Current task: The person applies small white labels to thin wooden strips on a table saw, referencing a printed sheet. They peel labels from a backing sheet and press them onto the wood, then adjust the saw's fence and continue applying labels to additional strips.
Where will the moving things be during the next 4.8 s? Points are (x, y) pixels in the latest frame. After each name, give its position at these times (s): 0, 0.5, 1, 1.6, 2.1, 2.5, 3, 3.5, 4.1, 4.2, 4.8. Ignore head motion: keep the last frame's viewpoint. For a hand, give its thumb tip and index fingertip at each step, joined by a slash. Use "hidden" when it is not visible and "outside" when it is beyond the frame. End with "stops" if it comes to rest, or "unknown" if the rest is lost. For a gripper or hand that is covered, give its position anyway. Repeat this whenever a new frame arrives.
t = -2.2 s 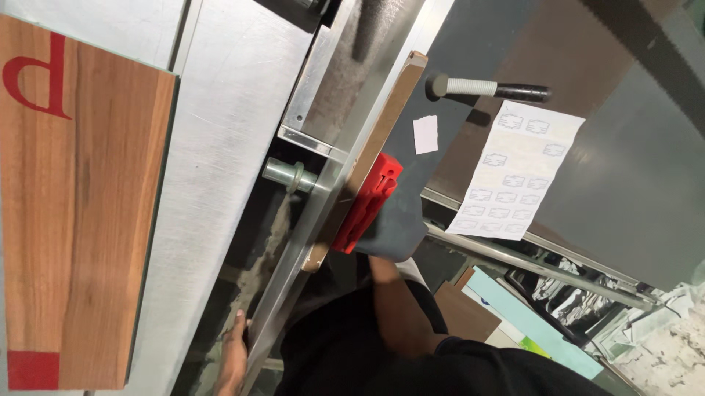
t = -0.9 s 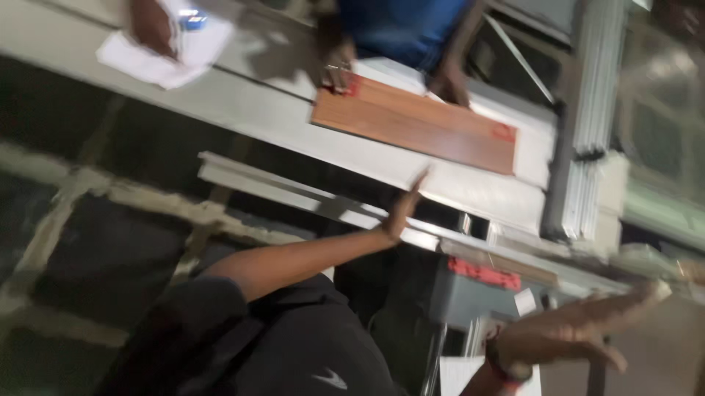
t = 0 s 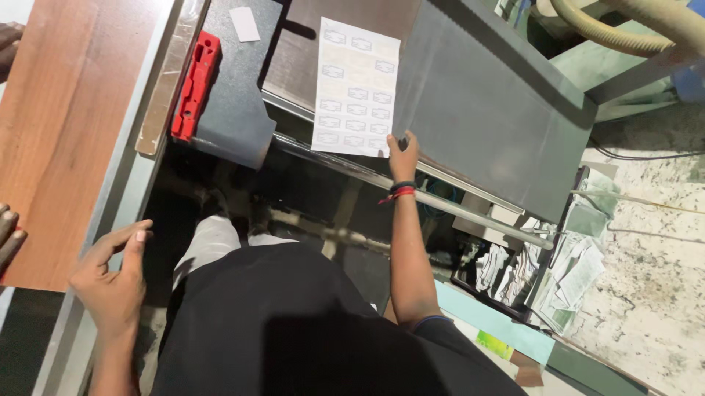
wooden push stick: (171, 68) (171, 68) (177, 61) (171, 45) (132, 100) outside outside (177, 42) (183, 43) stops
wood-grain board with red markings: (72, 126) (72, 126) (72, 126) (72, 126) (72, 126) outside outside hidden hidden hidden outside
left hand: (137, 231)/(140, 227) (176, 162)/(146, 125) (153, 155)/(130, 145) (161, 140)/(148, 139) (100, 177)/(108, 185) (146, 18)/(150, 56) outside (151, 114)/(132, 115) (169, 129)/(135, 95) (169, 136)/(142, 102) (168, 135)/(143, 110)
right hand: (390, 136)/(406, 131) (396, 106)/(414, 107) (393, 107)/(415, 107) (392, 108)/(414, 107) (393, 108)/(413, 105) (390, 107)/(413, 103) (388, 107)/(417, 101) (385, 120)/(413, 114) stops

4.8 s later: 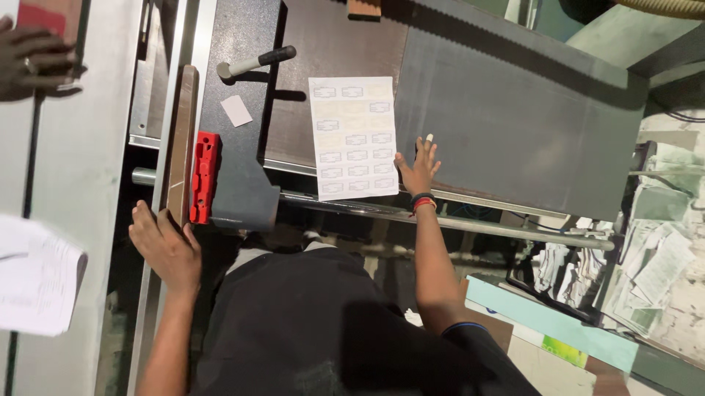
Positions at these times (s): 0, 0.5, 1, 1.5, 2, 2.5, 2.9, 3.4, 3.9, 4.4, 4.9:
wooden push stick: (182, 145) (182, 145) (176, 164) (184, 163) (183, 163) (192, 147) (192, 147) (182, 166) (124, 262) (129, 197) (143, 139)
wood-grain board with red markings: (50, 13) (50, 13) (50, 13) (50, 13) (50, 13) (50, 13) (50, 13) (50, 13) (50, 13) (50, 13) outside
left hand: (188, 223)/(163, 209) (193, 235)/(170, 233) (177, 232)/(165, 235) (185, 234)/(168, 235) (184, 234)/(164, 229) (201, 223)/(182, 211) (194, 234)/(162, 218) (184, 240)/(173, 249) (122, 341)/(115, 365) (131, 268)/(126, 287) (146, 197)/(139, 219)
right hand: (394, 156)/(420, 140) (386, 161)/(412, 146) (384, 158)/(412, 141) (384, 156)/(413, 140) (381, 157)/(413, 139) (339, 106)/(337, 75) (326, 102)/(322, 75) (330, 101)/(325, 76) stops

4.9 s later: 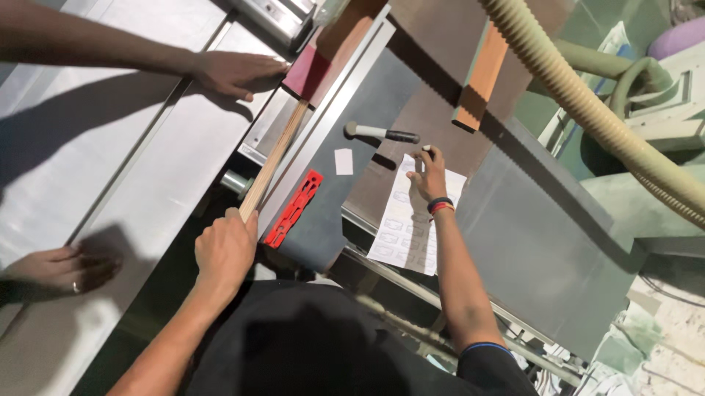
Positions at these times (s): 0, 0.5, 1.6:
wooden push stick: (273, 162) (321, 81) (319, 177)
white label sheet: (414, 216) (414, 216) (436, 225)
wood-grain board with red markings: (339, 38) outside hidden
left hand: (256, 213)/(238, 229) (307, 121)/(293, 132) (306, 231)/(285, 205)
right hand: (409, 176)/(415, 156) (407, 176)/(414, 156) (440, 182)/(445, 170)

